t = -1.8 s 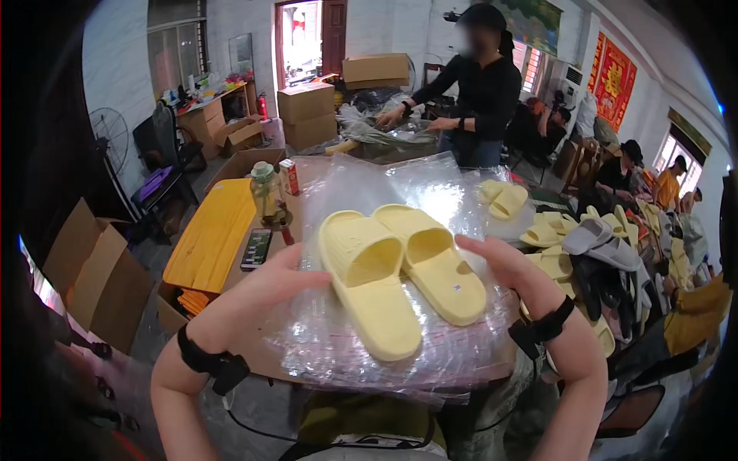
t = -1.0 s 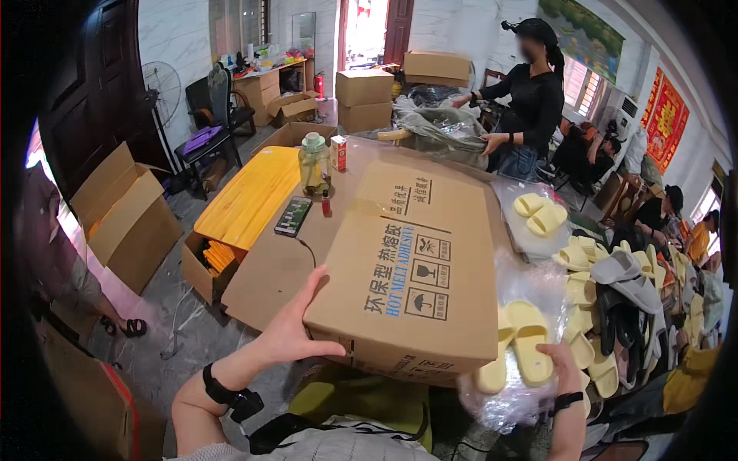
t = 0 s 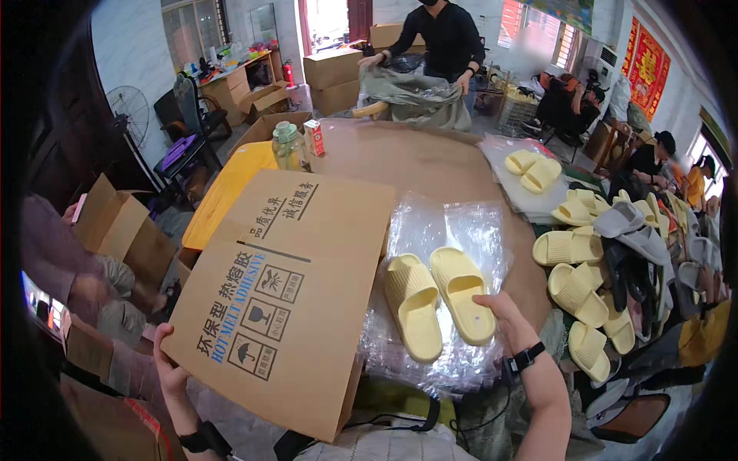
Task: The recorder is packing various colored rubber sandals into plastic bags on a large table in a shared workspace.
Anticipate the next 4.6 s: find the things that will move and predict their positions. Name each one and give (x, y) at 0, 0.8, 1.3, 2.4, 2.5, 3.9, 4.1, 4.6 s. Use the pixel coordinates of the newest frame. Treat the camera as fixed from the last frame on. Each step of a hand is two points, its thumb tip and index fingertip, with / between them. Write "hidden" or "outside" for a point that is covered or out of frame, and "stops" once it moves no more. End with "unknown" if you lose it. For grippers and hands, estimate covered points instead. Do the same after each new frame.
pair of yellow rubber sandals: (439, 300) (448, 283) stops
stack of clear plastic bags: (438, 294) (448, 273) stops
printed cardboard box: (283, 294) (263, 295) (238, 281) (171, 212) (171, 210) (211, 206) (211, 200) (223, 209)
smartphone with green screen: hidden hidden hidden (272, 204) (273, 205) (298, 226) stops
left hand: (196, 368)/(170, 322) (310, 448)/(214, 386) (243, 435)/(212, 406) (155, 291)/(135, 285) (156, 288)/(136, 282) (218, 274)/(181, 266) (232, 284)/(193, 277) (242, 310)/(214, 306)
right hand: (475, 297)/(473, 294) (336, 343)/(326, 291) (172, 343)/(188, 276) (266, 231)/(295, 200) (267, 231)/(296, 199) (303, 233)/(318, 204) (320, 179)/(328, 173) (315, 162)/(320, 148)

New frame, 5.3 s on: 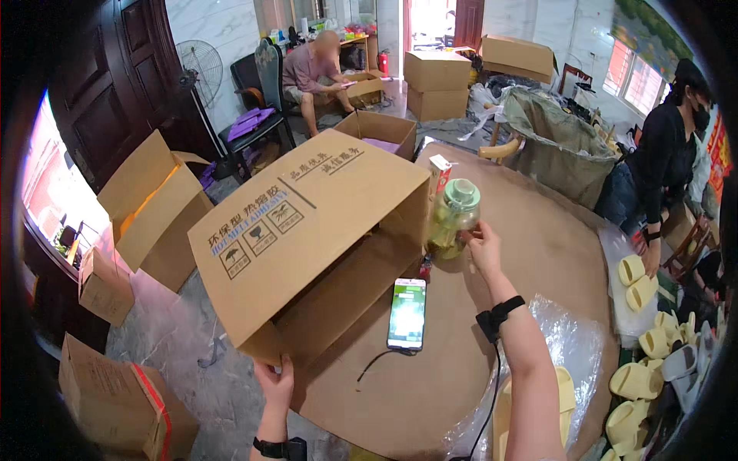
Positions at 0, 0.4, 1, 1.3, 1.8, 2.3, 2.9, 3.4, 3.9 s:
smartphone with green screen: (407, 313) (407, 313) (408, 314) (393, 307) (381, 302) (389, 305) stops
left hand: (284, 357)/(265, 342) (288, 348)/(264, 331) (289, 340)/(249, 316) (293, 342)/(250, 317) (294, 346)/(253, 321) outside/(384, 458) outside (414, 445)/(408, 427) (379, 453)/(384, 449)
right hand: (463, 234)/(467, 222) (465, 260)/(481, 245) (389, 338)/(435, 297) (381, 331)/(424, 287) (370, 331)/(414, 289) outside outside (470, 458)/(476, 452) (482, 457)/(479, 448)

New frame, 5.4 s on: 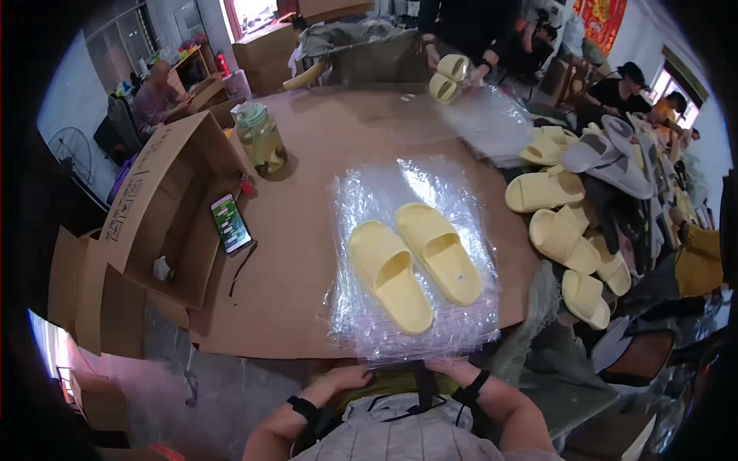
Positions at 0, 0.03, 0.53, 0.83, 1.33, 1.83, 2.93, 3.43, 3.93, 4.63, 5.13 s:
stack of clear plastic bags: (412, 258) (412, 258) (412, 258) (400, 257) (389, 252) stops
left hand: (373, 372)/(370, 368) (376, 375)/(370, 369) (327, 354)/(342, 349) (346, 298)/(330, 268) (336, 293)/(318, 257) (307, 303)/(297, 271) (297, 324)/(305, 305) (319, 354)/(327, 335) (361, 363)/(366, 339) (505, 397)/(512, 401) (440, 431)/(462, 438)
right hand: (440, 373)/(430, 363) (430, 365)/(419, 355) (499, 294)/(501, 287) (467, 252)/(476, 253) (548, 200)/(552, 174) (554, 191)/(564, 186) (520, 460)/(508, 450) (519, 374)/(510, 368) (512, 327)/(506, 316) (659, 237)/(656, 231) (481, 430)/(481, 441)

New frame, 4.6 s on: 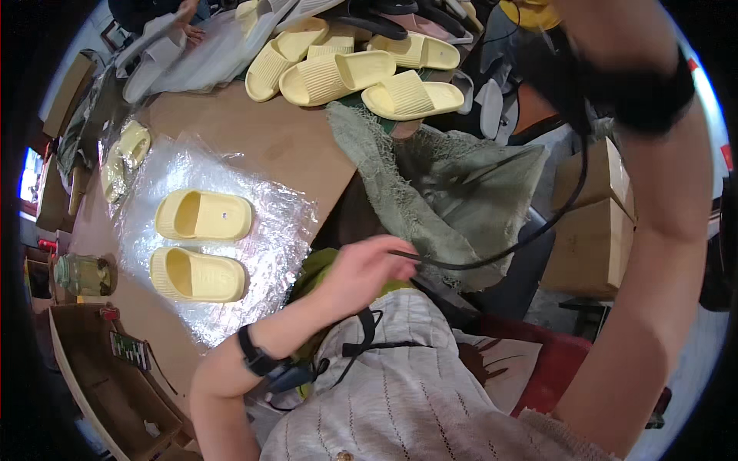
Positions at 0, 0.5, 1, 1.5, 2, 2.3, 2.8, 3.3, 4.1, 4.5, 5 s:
pair of yellow rubber sandals: (201, 245) (201, 245) (201, 245) (201, 245) (201, 245) (201, 245) (201, 245) (194, 253) (261, 151) (280, 208) (297, 222)
left hand: (396, 257)/(410, 252) (348, 357)/(370, 348) (382, 365)/(400, 337) (354, 350)/(371, 326) (337, 335)/(346, 316) (335, 331)/(344, 315) (291, 324)/(295, 304) (225, 311)/(192, 303) (230, 288)/(202, 268) (205, 278)/(205, 275) (227, 284)/(210, 276)
right hand: outside (435, 289)/(452, 293) (441, 317)/(440, 321) (444, 317)/(436, 317) (439, 312)/(435, 308) (441, 313)/(437, 308) (341, 239)/(337, 230) (201, 252)/(205, 228) (272, 147)/(279, 142) (306, 198)/(288, 187) (312, 232)/(310, 218)

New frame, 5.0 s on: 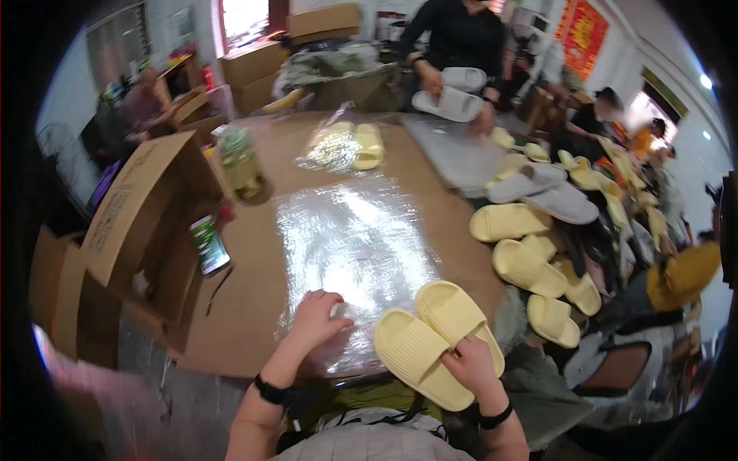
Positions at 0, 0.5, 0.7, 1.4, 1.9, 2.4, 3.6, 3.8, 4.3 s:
pair of yellow rubber sandals: (439, 341) (456, 333) (466, 330) (416, 349) (390, 322) (366, 268) (366, 267) (371, 273) (575, 365)
single clear plastic bag: (355, 267) (359, 273) (359, 270) (362, 275) (356, 283) (363, 276) (364, 271) (372, 278) (575, 366)
left hand: (350, 320)/(342, 302) (351, 294)/(351, 296) (344, 290)/(346, 290) (357, 304)/(358, 302) (381, 323)/(383, 321) (388, 353)/(388, 352) (338, 311)/(322, 276) (329, 308)/(311, 273) (337, 310)/(316, 273)
right hand: (440, 354)/(446, 345) (469, 345)/(471, 336) (476, 340)/(479, 327) (416, 357)/(426, 350) (393, 329)/(402, 326) (370, 282)/(376, 270) (363, 269)/(372, 271) (370, 273)/(378, 278) (574, 373)/(573, 368)

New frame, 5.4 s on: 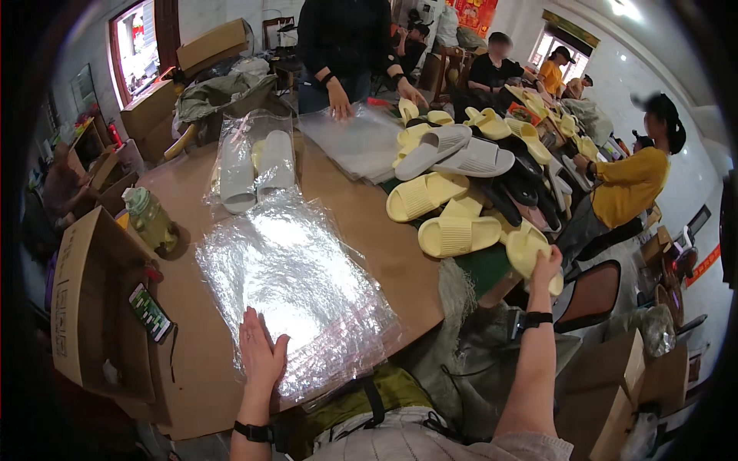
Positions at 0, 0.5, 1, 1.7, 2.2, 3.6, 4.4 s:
second pair of yellow rubber sandals: (533, 256) (509, 242) (275, 282) (273, 277) (298, 280) (361, 347) (346, 375)
left hand: (281, 340)/(247, 312) (280, 340)/(248, 315) (286, 336)/(255, 314) (286, 334)/(255, 313) (290, 338)/(258, 315) (306, 344)/(298, 328) (298, 331)/(296, 324)
right hand: (537, 248)/(548, 243) (551, 227)/(551, 218) (307, 285)/(303, 258) (286, 293)/(293, 260) (304, 269)/(312, 266) (393, 338)/(384, 321) (370, 366)/(365, 354)

